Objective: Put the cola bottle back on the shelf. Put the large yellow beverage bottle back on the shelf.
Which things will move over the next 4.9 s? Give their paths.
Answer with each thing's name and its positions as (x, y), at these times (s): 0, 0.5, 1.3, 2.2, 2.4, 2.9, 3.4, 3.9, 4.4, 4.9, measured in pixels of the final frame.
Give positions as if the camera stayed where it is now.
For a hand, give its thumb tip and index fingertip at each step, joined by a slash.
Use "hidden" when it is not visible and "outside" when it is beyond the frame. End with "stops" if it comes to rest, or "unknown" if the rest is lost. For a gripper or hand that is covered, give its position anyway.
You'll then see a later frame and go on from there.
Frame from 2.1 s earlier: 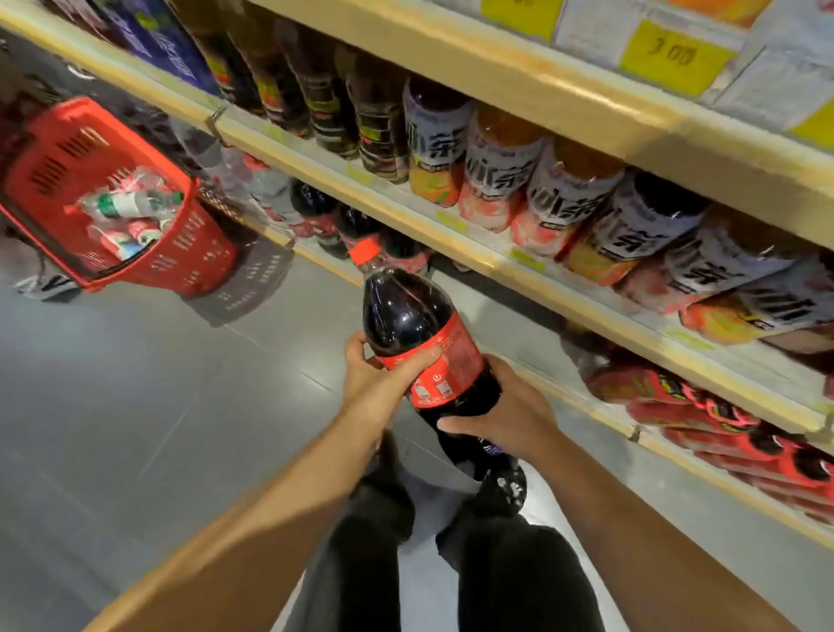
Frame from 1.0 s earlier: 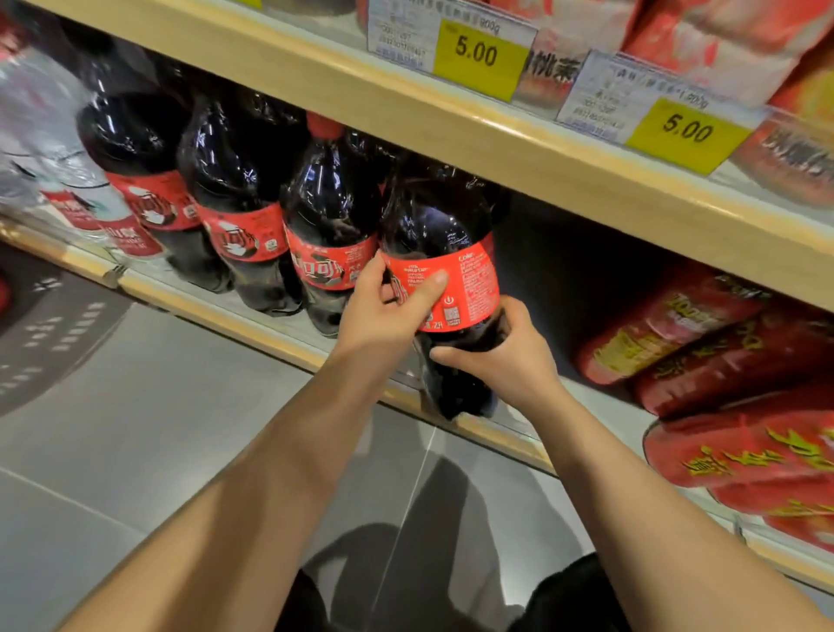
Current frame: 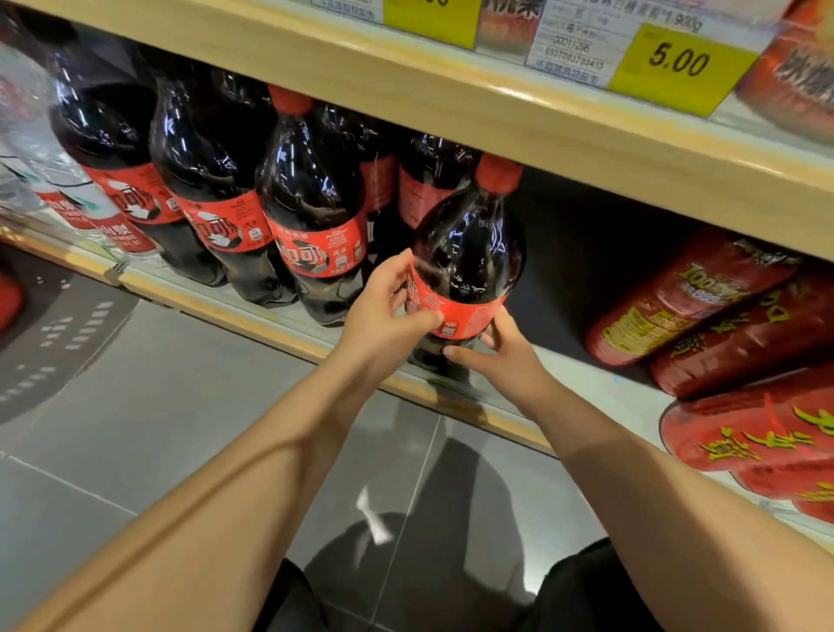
large cola bottle with red label: (459, 284) (425, 262) (411, 283) (411, 283) (411, 283) hidden hidden hidden hidden hidden
left hand: (436, 318)/(427, 250) (409, 325)/(394, 269) (514, 411)/(530, 390) unknown
right hand: (445, 351)/(463, 303) (447, 378)/(435, 313) (619, 364)/(600, 368) unknown

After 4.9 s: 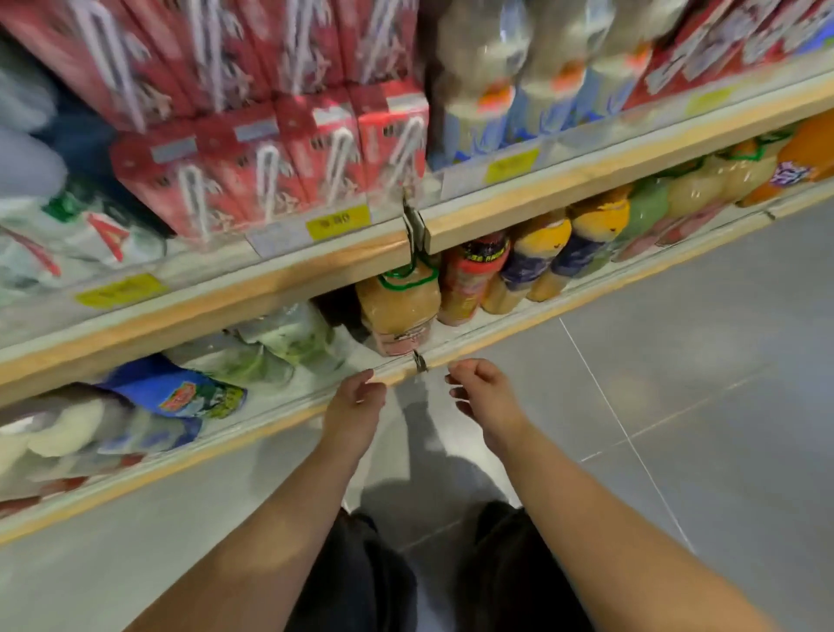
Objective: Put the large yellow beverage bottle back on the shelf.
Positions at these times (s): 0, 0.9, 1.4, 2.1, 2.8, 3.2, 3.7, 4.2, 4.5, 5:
large yellow juice bottle with green cap: (399, 309) (407, 303) (436, 331) (786, 440) outside outside outside outside (818, 189) (807, 145)
left hand: (379, 382)/(375, 372) (424, 349)/(388, 318) (444, 376)/(406, 332) outside/(739, 399) unknown
right hand: (449, 369)/(452, 375) (428, 329)/(423, 313) (458, 364)/(454, 345) outside unknown

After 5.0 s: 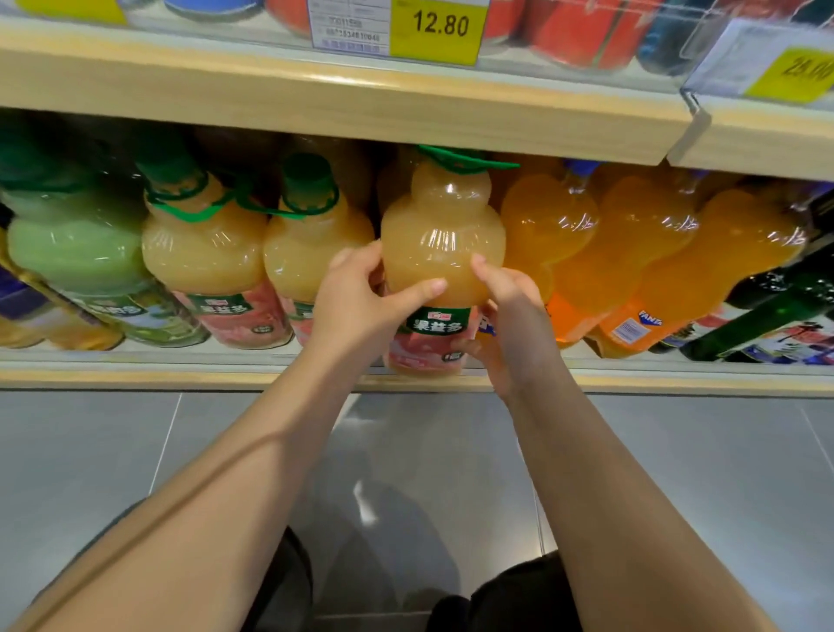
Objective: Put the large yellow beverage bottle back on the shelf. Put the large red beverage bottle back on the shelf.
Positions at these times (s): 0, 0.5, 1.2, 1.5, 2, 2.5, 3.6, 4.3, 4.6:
large yellow juice bottle with green cap: (440, 266) (437, 262) (434, 276) (430, 277) (430, 303) stops
left hand: (441, 280)/(417, 258) (426, 300)/(407, 252) (407, 312)/(393, 262) (399, 320)/(405, 274) (21, 362)/(11, 330) outside unknown
right hand: (474, 258)/(478, 265) (469, 277)/(474, 272) (457, 279)/(478, 290) (444, 279)/(444, 318) (221, 262)/(228, 295) (55, 361)/(77, 354) unknown

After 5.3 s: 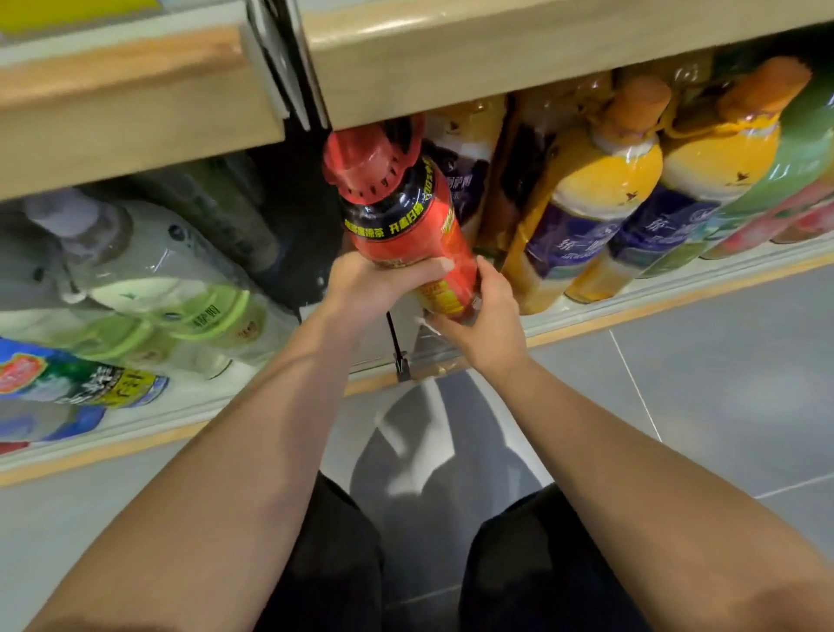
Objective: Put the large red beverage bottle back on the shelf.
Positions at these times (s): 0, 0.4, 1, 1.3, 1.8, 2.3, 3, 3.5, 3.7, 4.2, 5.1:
large red tea bottle with carry handle: (412, 232) (463, 284) (571, 319) (692, 449) hidden hidden hidden hidden hidden hidden outside
left hand: (453, 269)/(423, 236) (480, 342)/(450, 241) (621, 414)/(611, 347) outside/(777, 491) unknown
right hand: (427, 317)/(470, 259) (436, 335)/(449, 313) (565, 451)/(628, 379) (652, 609)/(726, 496) unknown

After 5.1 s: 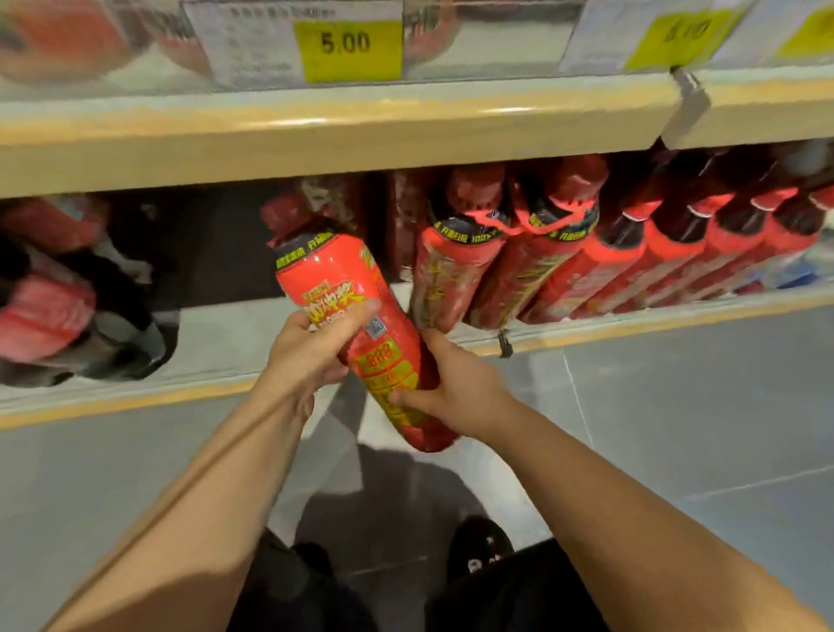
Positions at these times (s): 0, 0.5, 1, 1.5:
large red tea bottle with carry handle: (362, 326) (335, 263) (362, 251) (372, 261)
left hand: (378, 303)/(359, 302) (362, 275)/(314, 245) (391, 266)/(336, 244) (401, 296)/(352, 255)
right hand: (388, 391)/(411, 336) (352, 335)/(384, 271) (385, 329)/(381, 287) (390, 347)/(372, 309)

